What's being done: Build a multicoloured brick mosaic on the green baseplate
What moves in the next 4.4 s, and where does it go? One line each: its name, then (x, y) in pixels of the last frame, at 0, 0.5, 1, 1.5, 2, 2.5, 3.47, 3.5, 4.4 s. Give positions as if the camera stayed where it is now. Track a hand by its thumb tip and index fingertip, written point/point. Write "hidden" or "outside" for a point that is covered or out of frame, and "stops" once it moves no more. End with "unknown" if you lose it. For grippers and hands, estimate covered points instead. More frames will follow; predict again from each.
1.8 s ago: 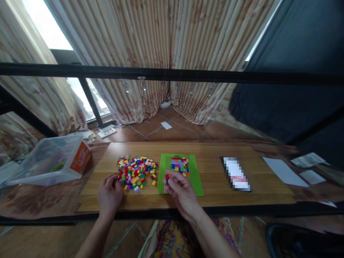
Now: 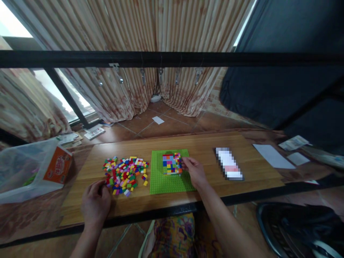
left hand: (105, 186)/(107, 183) (105, 186)/(107, 183) (105, 186)/(107, 183) (105, 187)/(109, 183) (106, 190)/(111, 189) (107, 191)/(111, 189) stops
right hand: (183, 158)/(181, 161) (180, 157)/(178, 160) (183, 156)/(180, 161) (176, 169)/(173, 172) (142, 180)/(137, 179) (142, 176)/(138, 174) (126, 184)/(121, 182) (127, 184)/(122, 181) (181, 168)/(180, 165)

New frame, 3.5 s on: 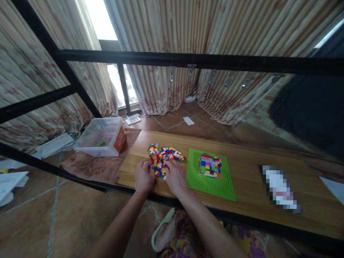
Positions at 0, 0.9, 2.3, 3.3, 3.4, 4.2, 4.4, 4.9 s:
right hand: (167, 168)/(162, 164) (222, 170)/(219, 168) (217, 164)/(219, 162) (192, 176)/(189, 175) (181, 179)/(178, 176) (175, 174)/(171, 171) (174, 175)/(169, 174) (177, 179)/(174, 180)

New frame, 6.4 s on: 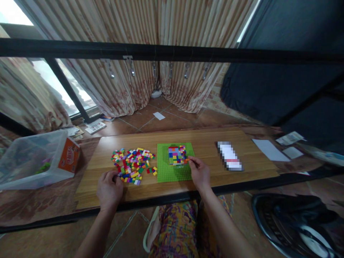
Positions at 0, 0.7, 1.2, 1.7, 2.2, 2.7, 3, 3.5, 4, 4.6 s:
small orange brick: (187, 161) (186, 155) (183, 153) hidden hidden hidden hidden hidden hidden hidden
right hand: (190, 160)/(187, 159) (189, 156)/(185, 154) (185, 155)/(183, 154) (182, 153)/(185, 156) (183, 154)/(186, 156) (151, 179)/(146, 181) (142, 181)/(135, 181) (151, 177)/(146, 179) (150, 175)/(145, 179) (146, 184)/(144, 188)

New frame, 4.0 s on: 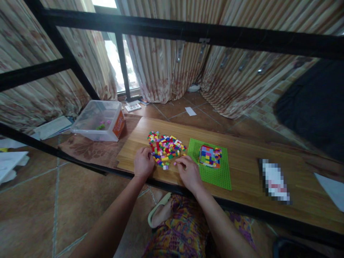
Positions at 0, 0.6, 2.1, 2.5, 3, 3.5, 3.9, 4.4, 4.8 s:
small yellow brick: hidden hidden (222, 237) (225, 244) (224, 241) (220, 241) (215, 232) (224, 190) (224, 160)
small light pink brick: hidden hidden (208, 237) (216, 239) (218, 240) hidden hidden hidden hidden
left hand: (150, 154)/(153, 155) (146, 153)/(150, 151) (208, 240)/(215, 238) (217, 245)/(225, 241) (216, 243)/(214, 224) (217, 240)/(212, 217) (211, 229)/(212, 213) (196, 205)/(195, 193) (162, 166)/(159, 161)
right hand: (179, 163)/(174, 164) (174, 169)/(171, 172) (230, 242)/(213, 220) (233, 254)/(224, 235) (231, 249)/(225, 235) (223, 244)/(220, 239) (214, 237)/(205, 227) (225, 194)/(219, 191) (226, 160)/(222, 161)

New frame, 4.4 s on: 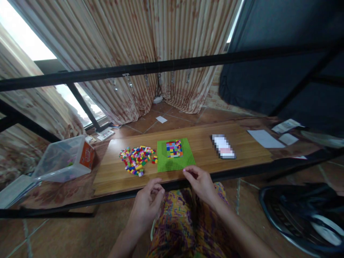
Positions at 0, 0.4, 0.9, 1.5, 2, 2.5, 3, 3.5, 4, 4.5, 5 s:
small yellow brick: (184, 170) (182, 148) (181, 147) hidden hidden hidden hidden hidden hidden hidden hidden
left hand: (163, 190)/(163, 183) (134, 174)/(133, 173) (129, 169)/(128, 168) (128, 169)/(128, 168) (128, 169)/(129, 168) (122, 171)/(123, 168) (121, 170)/(123, 165) (124, 168)/(125, 166) stops
right hand: (184, 172)/(182, 173) (182, 148)/(182, 150) (179, 148)/(181, 149) (181, 146)/(181, 148) (180, 145)/(181, 148) (185, 147)/(185, 152) (153, 164)/(149, 164) (151, 161)/(148, 160) (149, 166)/(146, 168) (140, 169)/(139, 169) (135, 163)/(136, 163)

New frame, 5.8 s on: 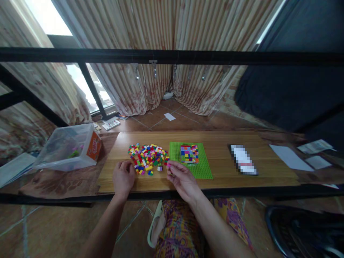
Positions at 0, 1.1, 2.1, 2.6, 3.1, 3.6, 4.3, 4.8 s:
small magenta brick: (169, 166) (172, 178) (172, 179) (171, 177) (174, 177) (190, 168) (195, 156) (195, 156)
right hand: (170, 167)/(169, 163) (174, 178)/(172, 176) (173, 178)/(170, 180) (172, 180)/(168, 176) (173, 177)/(170, 177) (191, 168)/(190, 165) (196, 155)/(195, 156) (194, 155)/(194, 156)

